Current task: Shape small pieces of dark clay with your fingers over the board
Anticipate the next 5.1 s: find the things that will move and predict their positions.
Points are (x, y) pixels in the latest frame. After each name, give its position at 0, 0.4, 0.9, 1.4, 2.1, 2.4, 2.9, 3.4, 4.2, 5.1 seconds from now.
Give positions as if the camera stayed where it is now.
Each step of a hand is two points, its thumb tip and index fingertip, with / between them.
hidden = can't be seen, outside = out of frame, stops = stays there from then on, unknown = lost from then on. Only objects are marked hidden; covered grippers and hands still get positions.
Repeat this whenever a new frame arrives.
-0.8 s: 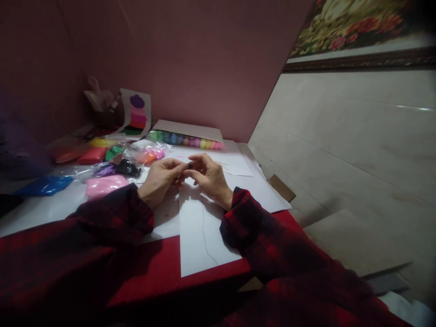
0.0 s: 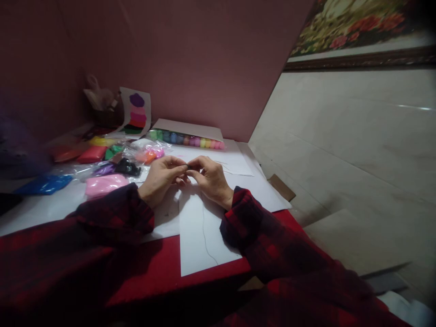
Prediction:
right hand: (187, 170)/(188, 170) (194, 162)/(197, 164) (190, 161)/(189, 164) (188, 167)/(189, 168) (192, 160)/(195, 163) (183, 166)/(188, 164) (189, 167)/(189, 167) (196, 160)/(199, 161) (185, 168)/(187, 167) (190, 163)/(193, 164)

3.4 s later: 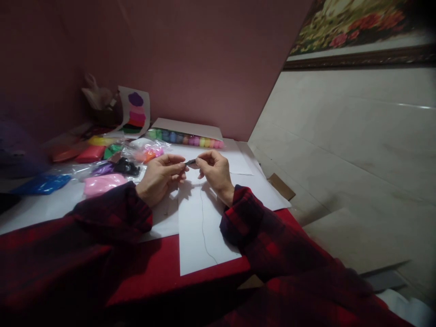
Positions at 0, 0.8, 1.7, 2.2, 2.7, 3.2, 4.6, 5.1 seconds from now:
left hand: (190, 165)/(185, 161) (194, 161)/(184, 169) (192, 163)/(185, 164) (196, 163)/(190, 167) (192, 164)/(187, 168) (197, 166)/(195, 165) (194, 167)/(190, 168) (189, 163)/(186, 163)
right hand: (195, 159)/(198, 160) (184, 167)/(186, 166) (189, 162)/(192, 163) (187, 158)/(189, 164) (189, 162)/(191, 164) (186, 160)/(187, 164) (190, 163)/(190, 166) (195, 159)/(197, 160)

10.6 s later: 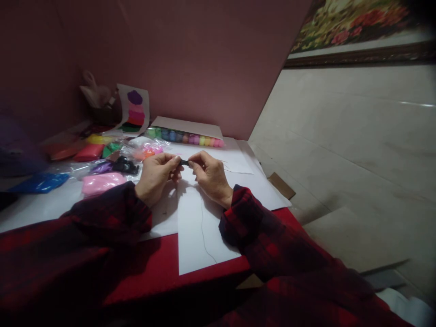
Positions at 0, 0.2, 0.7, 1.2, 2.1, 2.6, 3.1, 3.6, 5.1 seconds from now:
left hand: (186, 157)/(181, 163) (186, 156)/(181, 163) (189, 158)/(182, 164) (196, 163)/(190, 169) (195, 163)/(192, 169) (193, 161)/(193, 167) (195, 159)/(187, 171) (193, 158)/(187, 170) (192, 160)/(185, 166)

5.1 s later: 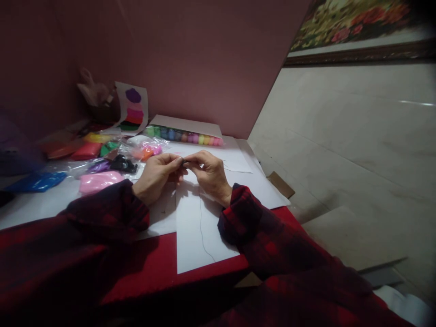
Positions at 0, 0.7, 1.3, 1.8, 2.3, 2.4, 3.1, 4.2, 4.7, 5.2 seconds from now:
left hand: (191, 158)/(183, 164) (191, 160)/(190, 166) (188, 164)/(185, 161) (188, 161)/(184, 161) (191, 159)/(183, 160) (191, 158)/(183, 161) (197, 167)/(187, 163) (192, 159)/(184, 159) (190, 153)/(184, 161) (192, 161)/(181, 159)
right hand: (185, 163)/(182, 163) (185, 163)/(179, 160) (186, 164)/(182, 163) (186, 166)/(186, 162) (181, 167)/(184, 165) (182, 166)/(184, 166) (188, 169)/(184, 169) (179, 170)/(182, 164) (184, 166)/(185, 167) (183, 168)/(184, 165)

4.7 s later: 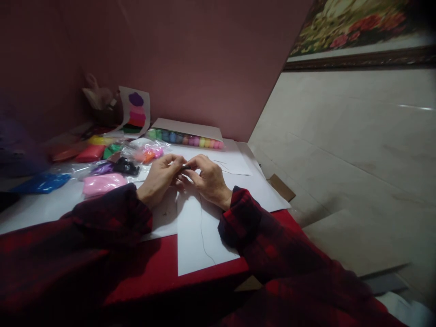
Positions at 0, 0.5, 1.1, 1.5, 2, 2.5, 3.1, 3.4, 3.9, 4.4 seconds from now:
left hand: (192, 156)/(186, 163) (193, 164)/(182, 162) (181, 148)/(194, 164) (192, 159)/(196, 171) (194, 165)/(192, 170) (189, 160)/(184, 163) (191, 163)/(186, 166) (187, 160)/(181, 164) (192, 164)/(191, 167) (190, 160)/(186, 168)
right hand: (185, 169)/(187, 170) (185, 170)/(185, 168) (190, 163)/(191, 165) (191, 166)/(190, 168) (188, 169)/(185, 165) (186, 170)/(186, 170) (187, 168)/(187, 167) (192, 160)/(197, 161) (189, 162)/(189, 163) (186, 168)/(187, 166)

